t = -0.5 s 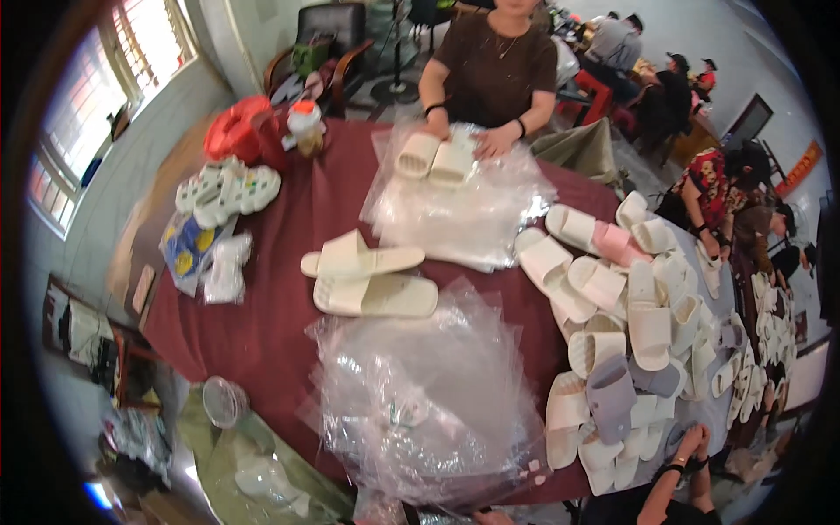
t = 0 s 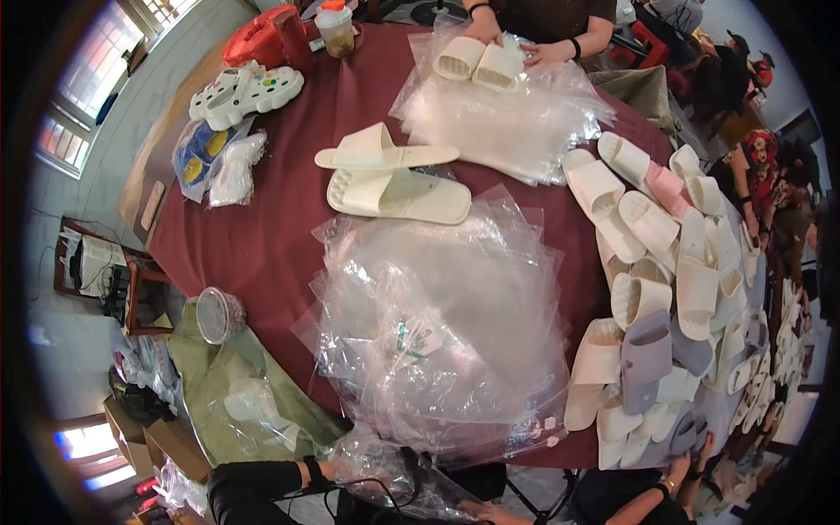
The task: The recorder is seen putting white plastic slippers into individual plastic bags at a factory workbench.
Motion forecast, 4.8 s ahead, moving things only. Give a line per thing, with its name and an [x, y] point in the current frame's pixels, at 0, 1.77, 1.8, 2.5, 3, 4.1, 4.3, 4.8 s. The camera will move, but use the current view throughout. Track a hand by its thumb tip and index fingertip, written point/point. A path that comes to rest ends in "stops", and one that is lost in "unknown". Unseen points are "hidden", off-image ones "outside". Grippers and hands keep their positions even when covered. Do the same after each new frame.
clear plastic bag: [394, 475] [389, 437] [374, 448] outside [415, 484] [380, 452] [335, 403] [321, 345]
left hand: [363, 460]/[374, 448] [321, 494]/[332, 493] [321, 494]/[331, 493] [314, 469]/[328, 465] [343, 518]/[373, 478] [356, 464]/[367, 440] [296, 420]/[304, 405] [296, 365]/[303, 351]
right hand: [470, 502]/[460, 487] [447, 426]/[459, 397] [442, 433]/[452, 405] [450, 509]/[466, 513] [461, 497]/[455, 491] [449, 429]/[443, 421] [428, 396]/[422, 381] [386, 329]/[402, 285]

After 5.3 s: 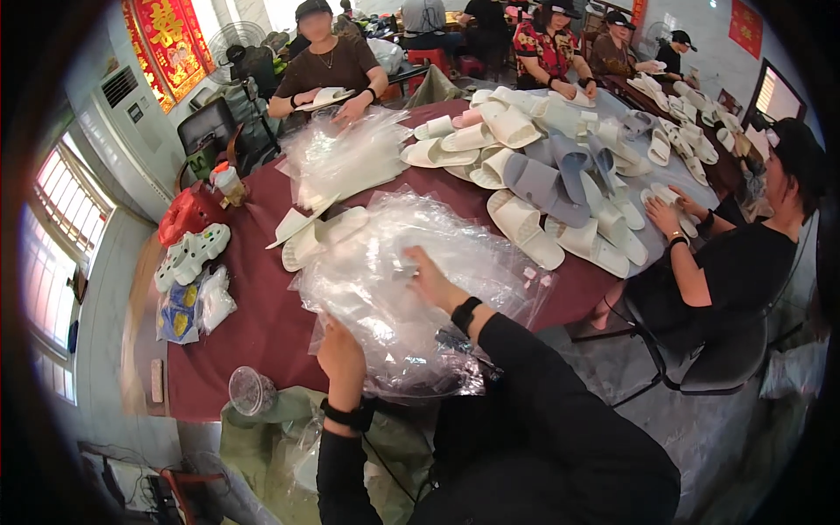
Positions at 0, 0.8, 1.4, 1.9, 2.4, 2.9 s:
clear plastic bag: [381, 322] [373, 335] [395, 286] stops
small white and green box: [411, 270] [401, 278] [528, 244] [497, 253] [377, 306] [334, 309]
left hand: [344, 330]/[324, 308] [319, 348]/[293, 321] [406, 278]/[396, 266] [366, 292]/[354, 274] [408, 293]/[390, 277] [444, 325]/[413, 301]
right hand: [405, 259]/[393, 251] [416, 256]/[388, 263] [539, 233]/[518, 231] [533, 232]/[483, 208] [377, 299]/[353, 278] [337, 324]/[327, 279]

